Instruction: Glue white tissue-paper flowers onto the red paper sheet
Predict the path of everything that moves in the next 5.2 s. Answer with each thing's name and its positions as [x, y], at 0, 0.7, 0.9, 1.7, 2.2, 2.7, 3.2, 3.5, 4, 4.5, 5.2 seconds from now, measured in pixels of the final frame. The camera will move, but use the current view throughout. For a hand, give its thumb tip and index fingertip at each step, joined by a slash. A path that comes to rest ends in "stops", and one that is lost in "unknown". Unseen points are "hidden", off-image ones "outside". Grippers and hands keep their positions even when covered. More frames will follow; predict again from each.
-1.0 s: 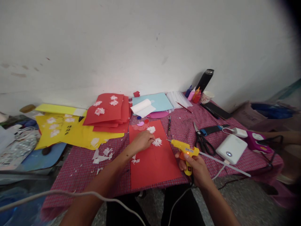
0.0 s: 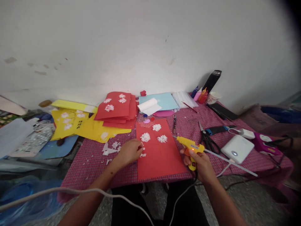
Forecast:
small white tissue scrap: [143, 149] [152, 147] [152, 147] [151, 150] [153, 148] [158, 134] hidden hidden hidden hidden hidden
left hand: [142, 148]/[140, 152] [146, 144]/[152, 145] [148, 146]/[153, 148] [149, 151]/[151, 152] [154, 148]/[150, 149] [155, 131]/[155, 133] [157, 133]/[157, 134] [158, 135]/[158, 135] [158, 135]/[158, 136] [155, 132]/[156, 134] [157, 134]/[157, 136]

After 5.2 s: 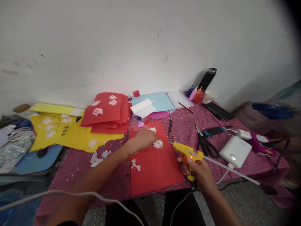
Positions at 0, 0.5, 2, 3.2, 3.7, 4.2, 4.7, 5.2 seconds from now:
yellow hot glue gun: [190, 154] [190, 154] [190, 156] [193, 147] [174, 133] [170, 134] stops
small white tissue scrap: hidden hidden [133, 162] [147, 152] [155, 149] stops
left hand: [152, 140]/[152, 142] [151, 140]/[151, 142] [131, 162]/[131, 165] [145, 153]/[145, 155] [155, 148]/[156, 150] stops
right hand: [188, 158]/[180, 159] [187, 158]/[181, 158] [187, 160]/[181, 160] [188, 152]/[184, 154] [171, 139]/[173, 141] [169, 141]/[170, 141] stops

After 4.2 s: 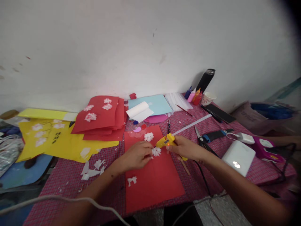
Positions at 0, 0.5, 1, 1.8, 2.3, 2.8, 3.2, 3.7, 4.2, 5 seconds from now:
yellow hot glue gun: [167, 141] [169, 141] [167, 142] [166, 141] [175, 140] [193, 157] [203, 158] stops
small white tissue scrap: [152, 158] [152, 159] [152, 159] [152, 159] [151, 157] [153, 142] [157, 144] hidden hidden hidden
left hand: [151, 157]/[152, 160] [152, 158]/[154, 160] [152, 158]/[153, 161] [152, 159]/[154, 161] [151, 155]/[151, 158] [152, 143]/[149, 146] [156, 143]/[152, 147] [153, 144]/[155, 145] [156, 143]/[156, 146] [153, 143]/[152, 145]
right hand: [167, 149]/[168, 148] [168, 150]/[168, 149] [168, 150]/[168, 149] [168, 149]/[162, 148] [173, 148]/[171, 150] [191, 160]/[185, 166] [201, 161]/[195, 164] [201, 161]/[194, 165] stops

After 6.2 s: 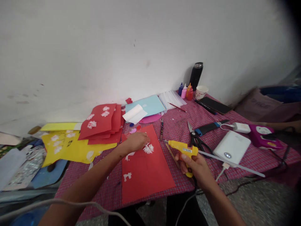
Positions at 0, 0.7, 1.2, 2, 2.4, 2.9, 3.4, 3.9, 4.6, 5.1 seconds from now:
left hand: [147, 142]/[145, 145] [147, 141]/[145, 143] [145, 141]/[144, 144] [146, 142]/[145, 144] [146, 143]/[145, 145] [147, 143]/[145, 147] [142, 144]/[143, 146] [143, 146]/[146, 148] [142, 149]/[147, 149] [123, 161]/[129, 157]

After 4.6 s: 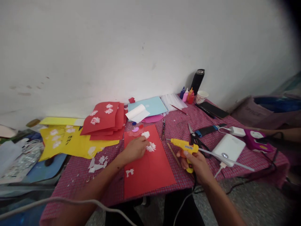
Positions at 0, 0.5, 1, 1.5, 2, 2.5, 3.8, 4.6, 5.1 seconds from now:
yellow hot glue gun: [187, 148] [186, 148] [186, 151] [187, 151] [187, 150] [186, 150] [159, 145] stops
torn white tissue piece: [130, 172] [130, 172] [130, 172] [130, 169] [128, 164] [130, 163] [141, 144] stops
left hand: [144, 147]/[149, 147] [127, 156]/[132, 154] [129, 175]/[132, 171] [129, 170]/[131, 173] [128, 162]/[128, 165] [131, 164]/[129, 165] [140, 145]/[142, 142] [138, 143]/[138, 144] [139, 144]/[139, 143]
right hand: [184, 151]/[180, 155] [183, 151]/[179, 154] [183, 153]/[181, 153] [183, 154]/[182, 154] [183, 153]/[180, 155] [183, 153]/[179, 155] [158, 151]/[158, 152] stops

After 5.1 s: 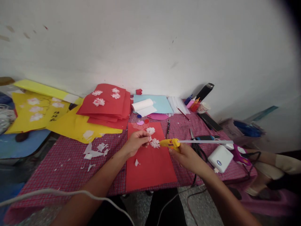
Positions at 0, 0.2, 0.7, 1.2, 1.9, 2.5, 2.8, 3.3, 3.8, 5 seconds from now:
yellow hot glue gun: [172, 144] [175, 143] [194, 154] stops
torn white tissue piece: [150, 139] [150, 139] [153, 141] [158, 141] hidden hidden hidden hidden hidden hidden
left hand: [152, 138]/[149, 137] [152, 139]/[151, 136] [156, 141]/[152, 140] [157, 141]/[158, 140] [155, 143]/[158, 144] [156, 143]/[157, 146] [157, 143]/[157, 146] [155, 145]/[158, 146] [158, 144]/[159, 145] [134, 159]/[138, 159]
right hand: [171, 149]/[168, 150] [174, 149]/[173, 153] [192, 156]/[185, 160] [193, 159]/[187, 163] [193, 159]/[187, 161] stops

